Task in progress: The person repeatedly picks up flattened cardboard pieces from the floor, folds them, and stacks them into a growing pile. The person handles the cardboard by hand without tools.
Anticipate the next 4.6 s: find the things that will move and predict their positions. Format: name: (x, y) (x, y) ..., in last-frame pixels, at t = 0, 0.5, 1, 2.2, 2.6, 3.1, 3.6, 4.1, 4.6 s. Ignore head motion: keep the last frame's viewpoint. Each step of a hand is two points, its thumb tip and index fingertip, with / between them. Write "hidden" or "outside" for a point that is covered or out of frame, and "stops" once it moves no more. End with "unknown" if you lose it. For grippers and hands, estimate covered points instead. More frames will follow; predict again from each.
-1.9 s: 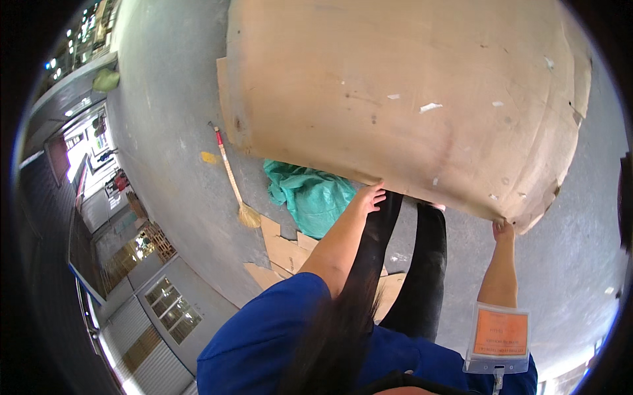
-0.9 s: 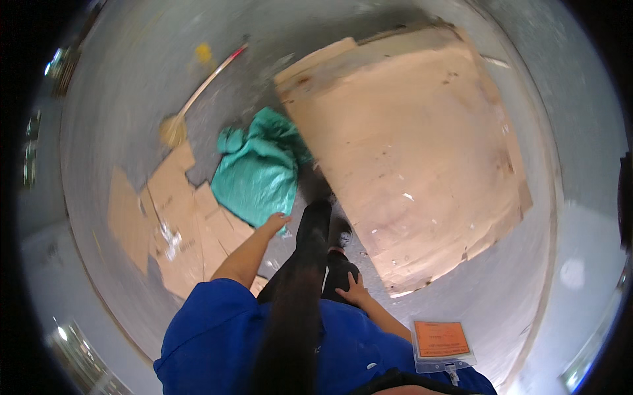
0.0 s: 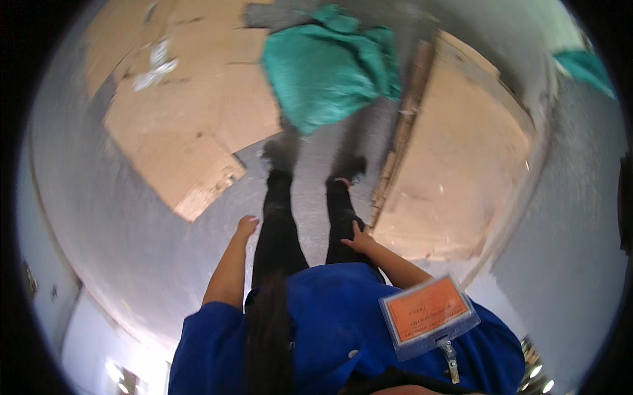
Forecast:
flattened cardboard box printed EMPTY BOX: (203, 49) (203, 49) (203, 49) (184, 71) (155, 99) outside outside outside (556, 71)
left hand: (258, 219)/(254, 216) (220, 171)/(226, 173) (209, 126)/(208, 136) (226, 137)/(224, 130) (176, 172)/(174, 146) (122, 158)/(112, 123) (145, 81)/(116, 63) (112, 37)/(120, 39) unknown
right hand: (343, 241)/(358, 220) (309, 208)/(318, 179) (333, 153)/(338, 134) (308, 168)/(320, 140) (223, 153)/(194, 126) (617, 205)/(602, 166) unknown

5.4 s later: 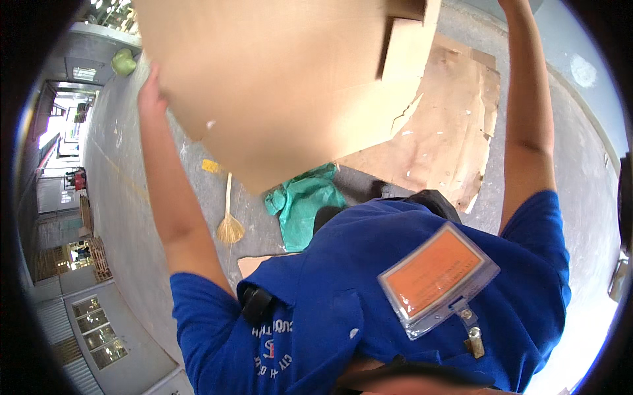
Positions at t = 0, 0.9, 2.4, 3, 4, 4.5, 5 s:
flattened cardboard box printed EMPTY BOX: (287, 79) (370, 92) (352, 102) (349, 104) (345, 122) (352, 102) (352, 102)
left hand: (155, 62)/(165, 61) (311, 31)/(309, 37) (288, 120)/(284, 124) (292, 116)/(278, 113) (289, 118)/(274, 114) (283, 205)/(273, 204) (353, 280)/(354, 281)

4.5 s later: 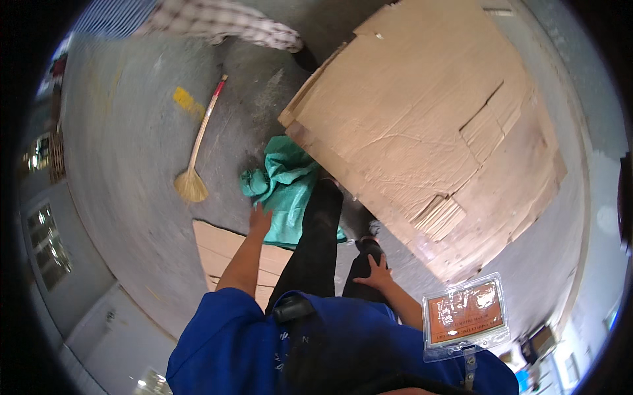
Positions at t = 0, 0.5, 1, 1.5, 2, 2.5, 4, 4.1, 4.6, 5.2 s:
long cardboard sheet with ragged end: hidden (275, 312) (275, 312) (275, 312) (275, 312) (299, 313) hidden hidden hidden hidden
left hand: (271, 210)/(258, 201) (323, 310)/(322, 308) (345, 323)/(341, 319) (343, 334)/(338, 329) (351, 344)/(352, 344) (357, 342)/(357, 341) (397, 363)/(397, 359) (418, 362)/(418, 358) (487, 367)/(487, 365) (503, 372)/(501, 377)
right hand: (356, 282)/(372, 254) (386, 289)/(388, 265) (380, 293)/(376, 271) (339, 309)/(337, 302) (324, 291)/(325, 281) (315, 296)/(319, 292) unknown

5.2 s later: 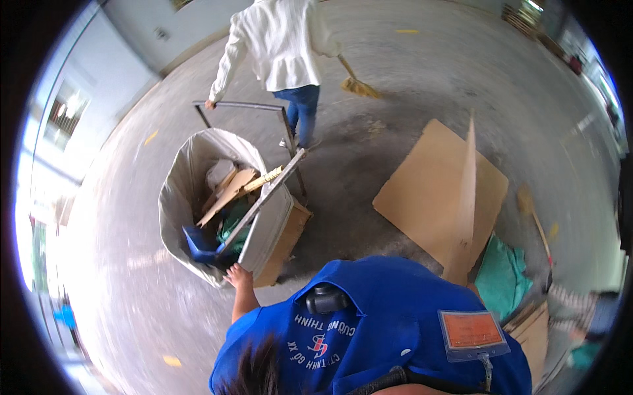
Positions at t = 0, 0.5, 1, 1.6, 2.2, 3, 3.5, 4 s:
long cardboard sheet with ragged end: hidden (444, 291) (404, 390) outside outside outside (540, 381) (524, 357)
wheeled trash cart with white liner: (235, 209) (223, 226) (289, 296) (289, 296) (289, 296) (289, 296) (289, 296) hidden
left hand: (244, 257)/(230, 249) (235, 273)/(234, 272) (300, 338)/(298, 328) (408, 382)/(395, 366) (452, 382)/(452, 376) unknown

